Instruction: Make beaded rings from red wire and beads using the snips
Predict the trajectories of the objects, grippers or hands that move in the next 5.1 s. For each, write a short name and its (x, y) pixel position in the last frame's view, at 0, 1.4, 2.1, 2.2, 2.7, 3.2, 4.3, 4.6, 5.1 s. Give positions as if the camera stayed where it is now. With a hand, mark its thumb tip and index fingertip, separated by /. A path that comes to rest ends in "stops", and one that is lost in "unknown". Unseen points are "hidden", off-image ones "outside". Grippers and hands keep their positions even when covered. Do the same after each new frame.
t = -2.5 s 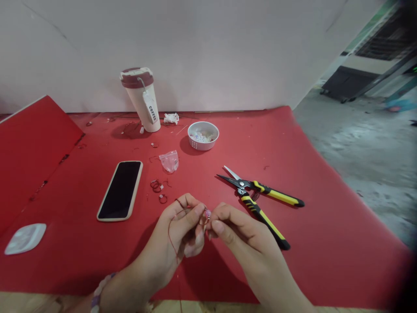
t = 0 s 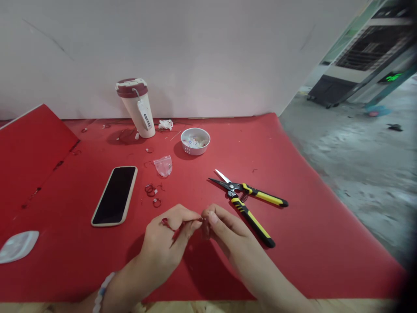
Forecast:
red wire ring with pink beads: (203, 221) (224, 213) (194, 160) (194, 168) (200, 184) (202, 186) (202, 184) (201, 185) (207, 188)
left hand: (197, 220)/(203, 228) (230, 231)/(216, 240) (191, 163)/(189, 169) (194, 170)/(191, 177) (204, 186)/(199, 195) (202, 186)/(204, 200) (201, 187)/(203, 187) (200, 185)/(202, 188) (207, 192)/(204, 201)
right hand: (208, 211)/(207, 230) (230, 209)/(213, 182) (197, 158)/(202, 170) (201, 168)/(204, 180) (201, 182)/(205, 189) (207, 181)/(203, 183) (206, 182)/(208, 190) (205, 183)/(205, 190) (206, 186)/(195, 178)

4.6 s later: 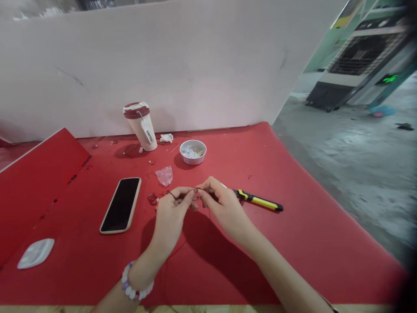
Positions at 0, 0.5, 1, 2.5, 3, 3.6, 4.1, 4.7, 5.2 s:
red wire ring with pink beads: (197, 191) (202, 194) (195, 188) (194, 201) (194, 207) (189, 202) (198, 206) (195, 207) (199, 196)
left hand: (196, 192)/(198, 194) (202, 197)/(199, 205) (194, 196)/(203, 188) (200, 207)/(209, 182) (200, 209)/(212, 189) (200, 202)/(202, 186) (202, 205)/(197, 214) (209, 220)/(217, 239) (198, 193)/(198, 206)
right hand: (200, 190)/(200, 196) (201, 192)/(190, 185) (201, 194)/(202, 184) (195, 206)/(195, 201) (195, 224)/(195, 210) (200, 195)/(192, 189) (206, 198)/(204, 193) (199, 205)/(201, 206) (203, 191)/(207, 197)

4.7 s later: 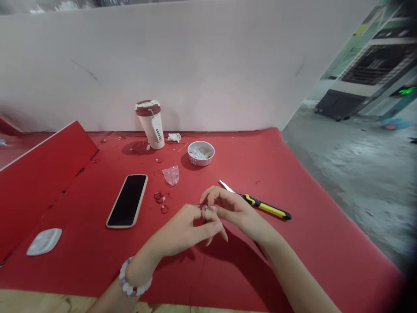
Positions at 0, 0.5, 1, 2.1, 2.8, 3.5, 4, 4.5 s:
red wire ring with pink beads: (205, 209) (210, 198) (206, 194) (204, 196) (201, 196) (207, 194) (205, 196) (208, 193)
left hand: (220, 223)/(227, 242) (209, 195)/(208, 208) (207, 194)/(208, 203) (206, 193)/(203, 204) (201, 190)/(198, 195) (206, 194)/(201, 192) (207, 194)/(203, 191) (207, 194)/(207, 199)
right hand: (210, 207)/(211, 208) (214, 193)/(218, 199) (215, 189)/(215, 200) (209, 193)/(212, 207) (204, 196)/(207, 206) (210, 191)/(209, 198) (210, 197)/(204, 200) (212, 189)/(210, 198)

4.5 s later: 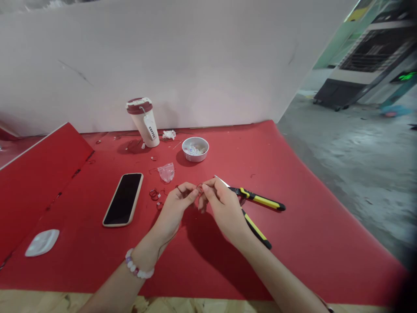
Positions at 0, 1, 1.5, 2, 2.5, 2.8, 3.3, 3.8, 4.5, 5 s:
red wire ring with pink beads: (200, 189) (197, 190) (195, 192) (197, 191) (199, 192) (199, 191) (200, 192) (198, 179) (211, 117) (210, 137)
left hand: (199, 189)/(200, 195) (196, 188)/(193, 189) (198, 188)/(193, 194) (195, 189)/(195, 189) (199, 194)/(191, 186) (195, 189)/(192, 180) (199, 188)/(198, 188) (198, 180)/(200, 178) (214, 129)/(212, 109) (212, 134)/(214, 136)
right hand: (204, 184)/(202, 193) (201, 189)/(201, 195) (200, 190)/(199, 196) (201, 187)/(201, 195) (201, 188)/(202, 195) (203, 186)/(203, 193) (209, 184)/(205, 183) (207, 169)/(206, 170) (224, 90)/(223, 124) (231, 108)/(228, 137)

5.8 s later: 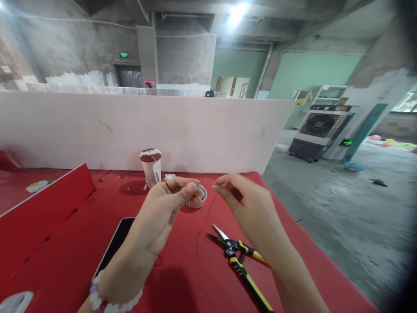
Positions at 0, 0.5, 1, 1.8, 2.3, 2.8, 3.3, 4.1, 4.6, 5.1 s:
red wire ring with pink beads: (198, 187) (197, 185) (206, 193) (197, 188) (180, 174) (204, 189) (186, 177) (193, 183) stops
left hand: (201, 184)/(198, 192) (196, 182)/(198, 182) (202, 191)/(207, 194) (192, 184)/(197, 188) (176, 172)/(179, 177) (205, 187)/(205, 194) (186, 174)/(188, 179) (193, 179)/(194, 184) (192, 179)/(193, 184) (196, 181)/(196, 185)
right hand: (216, 187)/(215, 192) (222, 176)/(219, 182) (213, 190)/(209, 198) (222, 181)/(220, 184) (180, 216)/(183, 230) (214, 176)/(208, 180) (177, 221)/(181, 238) (181, 227)/(174, 238) (187, 213)/(196, 240) (211, 174)/(212, 191)

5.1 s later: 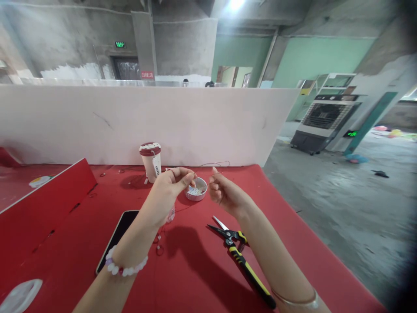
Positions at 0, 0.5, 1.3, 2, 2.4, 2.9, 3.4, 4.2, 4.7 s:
red wire ring with pink beads: (194, 176) (179, 169) (184, 173) (192, 177) (215, 192) (181, 170) (199, 181) (194, 182) (194, 179)
left hand: (195, 174)/(195, 178) (181, 167)/(181, 173) (184, 170)/(185, 175) (197, 175)/(194, 183) (221, 196)/(213, 204) (187, 167)/(186, 175) (200, 176)/(199, 186) (198, 176)/(198, 181) (195, 176)/(196, 179)
right hand: (210, 167)/(211, 184) (214, 168)/(211, 190) (202, 181)/(203, 203) (213, 173)/(217, 183) (218, 171)/(226, 177) (178, 217)/(173, 215) (205, 172)/(204, 186) (188, 195)/(188, 221) (178, 217)/(183, 224)

